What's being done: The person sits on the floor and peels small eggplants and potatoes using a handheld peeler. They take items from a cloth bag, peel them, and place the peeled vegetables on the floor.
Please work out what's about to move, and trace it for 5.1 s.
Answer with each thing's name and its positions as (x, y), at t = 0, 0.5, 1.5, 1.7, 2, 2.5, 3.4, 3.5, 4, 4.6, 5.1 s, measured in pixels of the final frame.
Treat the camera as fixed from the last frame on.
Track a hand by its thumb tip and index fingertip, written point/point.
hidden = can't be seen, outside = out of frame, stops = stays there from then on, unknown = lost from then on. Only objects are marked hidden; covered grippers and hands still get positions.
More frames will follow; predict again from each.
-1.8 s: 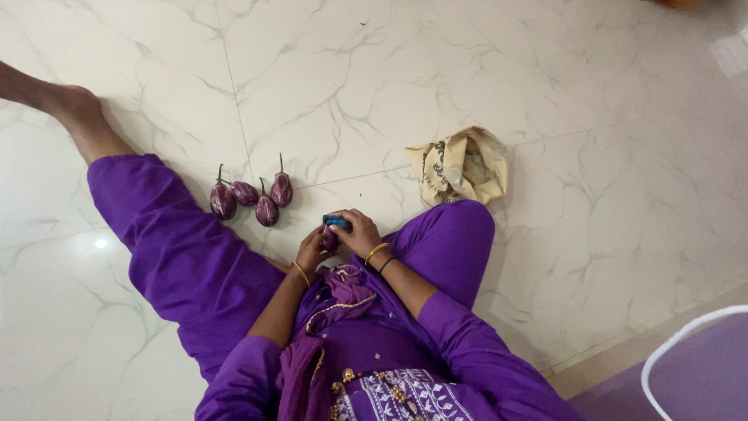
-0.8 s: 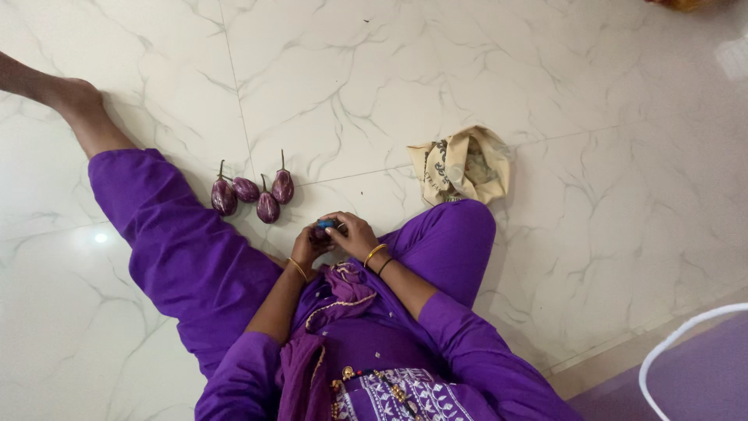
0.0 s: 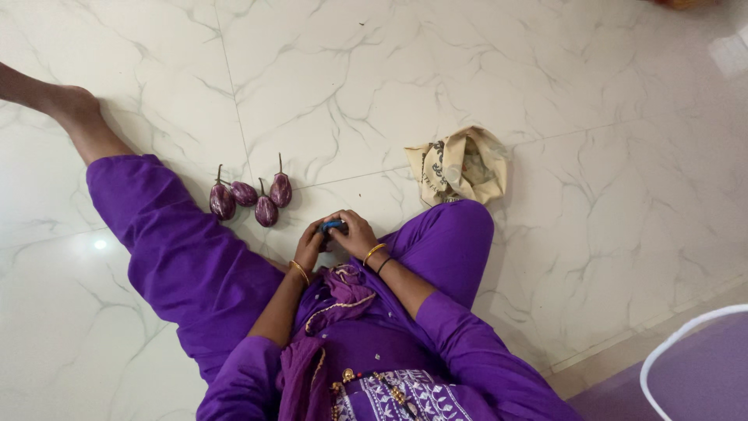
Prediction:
small blue peeler: (333, 226) (333, 227) (434, 180) (486, 171) hidden hidden hidden hidden hidden (365, 223) (325, 246)
small stemless purple eggplant: (326, 237) (254, 216) (257, 230) stops
small round potato: hidden hidden hidden hidden hidden hidden hidden hidden hidden (351, 215) (336, 232)
left hand: (322, 232)/(326, 220) (292, 225)/(257, 200) (284, 216)/(255, 188) (292, 215)/(265, 187) (308, 223)/(288, 191) (309, 229)/(288, 197) (310, 235)/(294, 208) (311, 235)/(295, 209) (311, 238)/(294, 208) (317, 226)/(322, 216) (294, 225)/(322, 229)
right hand: (332, 230)/(330, 220) (330, 230)/(330, 221) (434, 182)/(429, 169) (477, 165)/(477, 160) (457, 184)/(460, 182) (426, 180)/(426, 163) (461, 183)/(464, 182) (467, 185)/(472, 184) (459, 182)/(476, 177) (348, 229)/(357, 200) (316, 249)/(308, 231)

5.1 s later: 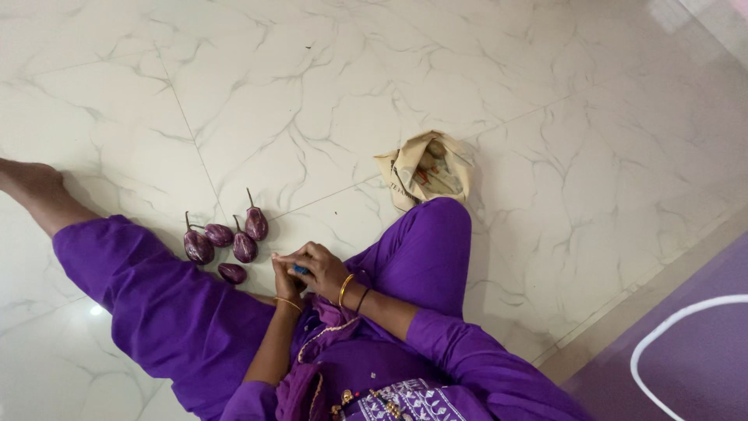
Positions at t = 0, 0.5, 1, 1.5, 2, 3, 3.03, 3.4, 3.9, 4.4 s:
small blue peeler: (300, 270) (310, 251) (303, 254) (307, 256) (306, 265) (306, 265) (304, 270) (308, 249) (306, 265) (301, 263)
small round potato: (312, 253) (306, 268) (305, 270) (297, 267) (289, 264) (290, 266) (287, 264) (294, 258) stops
right hand: (292, 275)/(280, 259) (301, 257)/(307, 245) (300, 255)/(294, 247) (301, 262)/(297, 254) (298, 272)/(293, 263) (298, 269)/(297, 261) (297, 272)/(295, 263) (302, 253)/(299, 243) (297, 272)/(293, 263) (294, 270)/(292, 258)

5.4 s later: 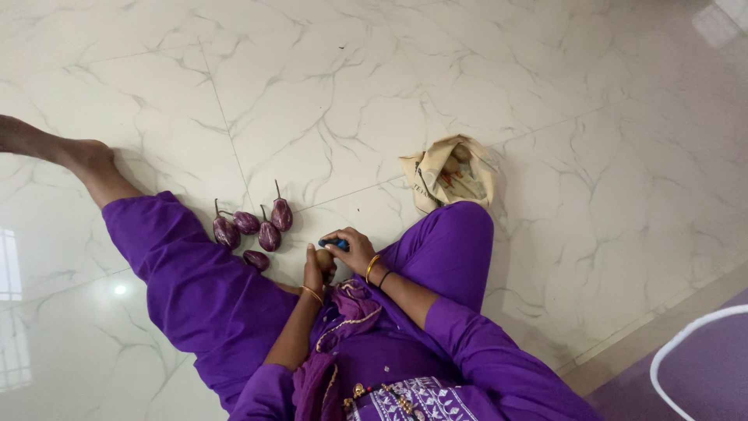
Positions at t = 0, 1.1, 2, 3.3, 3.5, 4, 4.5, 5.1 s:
small blue peeler: (334, 243) (335, 239) (329, 251) (332, 249) (323, 261) (331, 246) (328, 248) (321, 260)
small round potato: (324, 258) (332, 255) (322, 261) (321, 259) (307, 256) (318, 256) (322, 260) (309, 252)
left hand: (306, 244)/(330, 259) (319, 243)/(335, 252) (307, 242)/(326, 256) (303, 245)/(328, 258) (293, 244)/(314, 251) (309, 241)/(315, 244) (307, 242)/(326, 253) (293, 243)/(319, 253)
right hand: (326, 249)/(325, 240) (328, 242)/(329, 233) (322, 255)/(316, 244) (325, 255)/(321, 245) (320, 265)/(315, 254) (328, 249)/(324, 239) (326, 253)/(322, 243) (320, 264)/(317, 253)

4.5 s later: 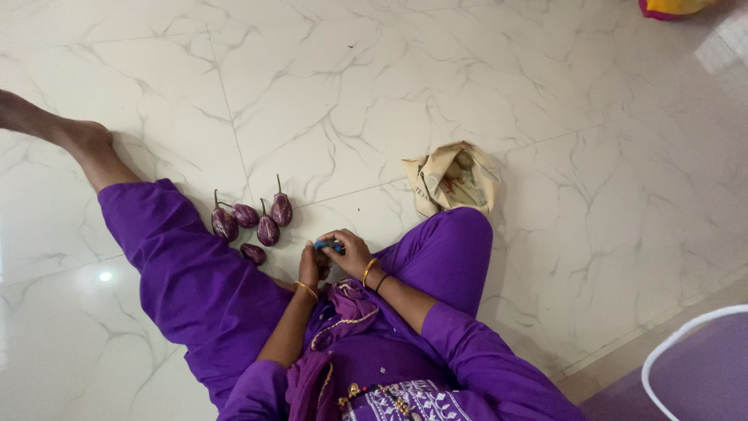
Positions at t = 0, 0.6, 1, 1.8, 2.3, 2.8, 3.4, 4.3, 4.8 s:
small blue peeler: (328, 246) (321, 257) (326, 250) (328, 245) (359, 213) (474, 168) hidden hidden (330, 245)
small round potato: (320, 257) (308, 249) (318, 261) (319, 257) (293, 234) (286, 236) (282, 239) (275, 245) (275, 245)
small round potato: hidden hidden hidden hidden hidden hidden hidden (413, 182) (323, 253)
left hand: (306, 238)/(325, 250) (291, 238)/(317, 250) (300, 240)/(325, 252) (304, 237)/(321, 247) (304, 245)/(303, 230) (294, 245)/(297, 235) (294, 245)/(291, 228) (330, 241)/(327, 227) (312, 239)/(327, 239)
right hand: (326, 250)/(322, 240) (320, 261)/(317, 250) (323, 255)/(320, 246) (327, 249)/(321, 240) (356, 216)/(353, 206) (469, 167)/(470, 154) (433, 184)/(434, 160) (411, 186)/(413, 170) (338, 245)/(323, 227)

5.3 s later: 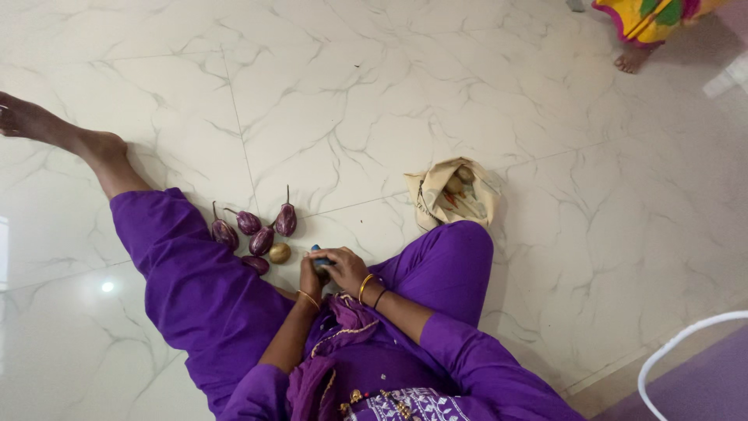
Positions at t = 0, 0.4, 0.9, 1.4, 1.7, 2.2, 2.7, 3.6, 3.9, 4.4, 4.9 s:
small blue peeler: (319, 256) (334, 255) (336, 254) (336, 255) (325, 266) (322, 265) (322, 257) (325, 247) (322, 250) (331, 233) (323, 244)
left hand: (304, 248)/(321, 252) (312, 249)/(332, 254) (316, 251)/(326, 256) (315, 247)/(331, 261) (307, 245)/(317, 253) (307, 244)/(302, 252) (304, 249)/(327, 259) (313, 248)/(325, 253) (301, 246)/(305, 250) (320, 251)/(328, 252) (309, 249)/(331, 264)
right hand: (326, 266)/(314, 255) (329, 260)/(323, 254) (334, 258)/(328, 252) (324, 256)/(327, 251) (323, 272)/(320, 257) (323, 270)/(319, 256) (326, 267)/(321, 254) (337, 254)/(331, 242) (329, 259)/(325, 250) (338, 244)/(334, 238) (331, 256)/(327, 243)

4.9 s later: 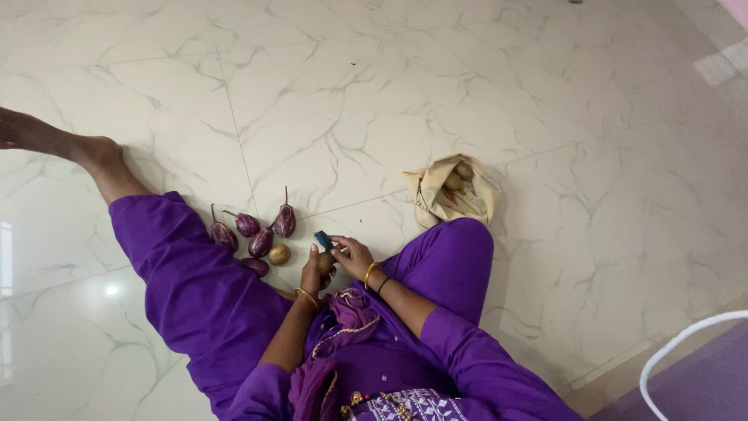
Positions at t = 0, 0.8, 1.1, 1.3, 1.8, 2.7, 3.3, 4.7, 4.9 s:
small blue peeler: (324, 241) (318, 258) (330, 238) (332, 234) (320, 245) (367, 205) (451, 201) (317, 280) (318, 273)
small round potato: (325, 261) (324, 252) (324, 248) (326, 244) (324, 258) (301, 245) (296, 255) stops
left hand: (310, 245)/(333, 260) (303, 240)/(320, 251) (316, 244)/(328, 252) (311, 244)/(322, 243) (313, 243)/(329, 255) (307, 251)/(299, 233) (311, 252)/(268, 231) (282, 252)/(230, 256) (287, 258)/(257, 258)
right hand: (332, 253)/(328, 239) (329, 261)/(322, 250) (339, 244)/(334, 234) (339, 241)/(331, 236) (333, 251)/(328, 244) (375, 213)/(375, 195) (447, 189)/(460, 189) (310, 277)/(296, 241) (310, 276)/(300, 243)

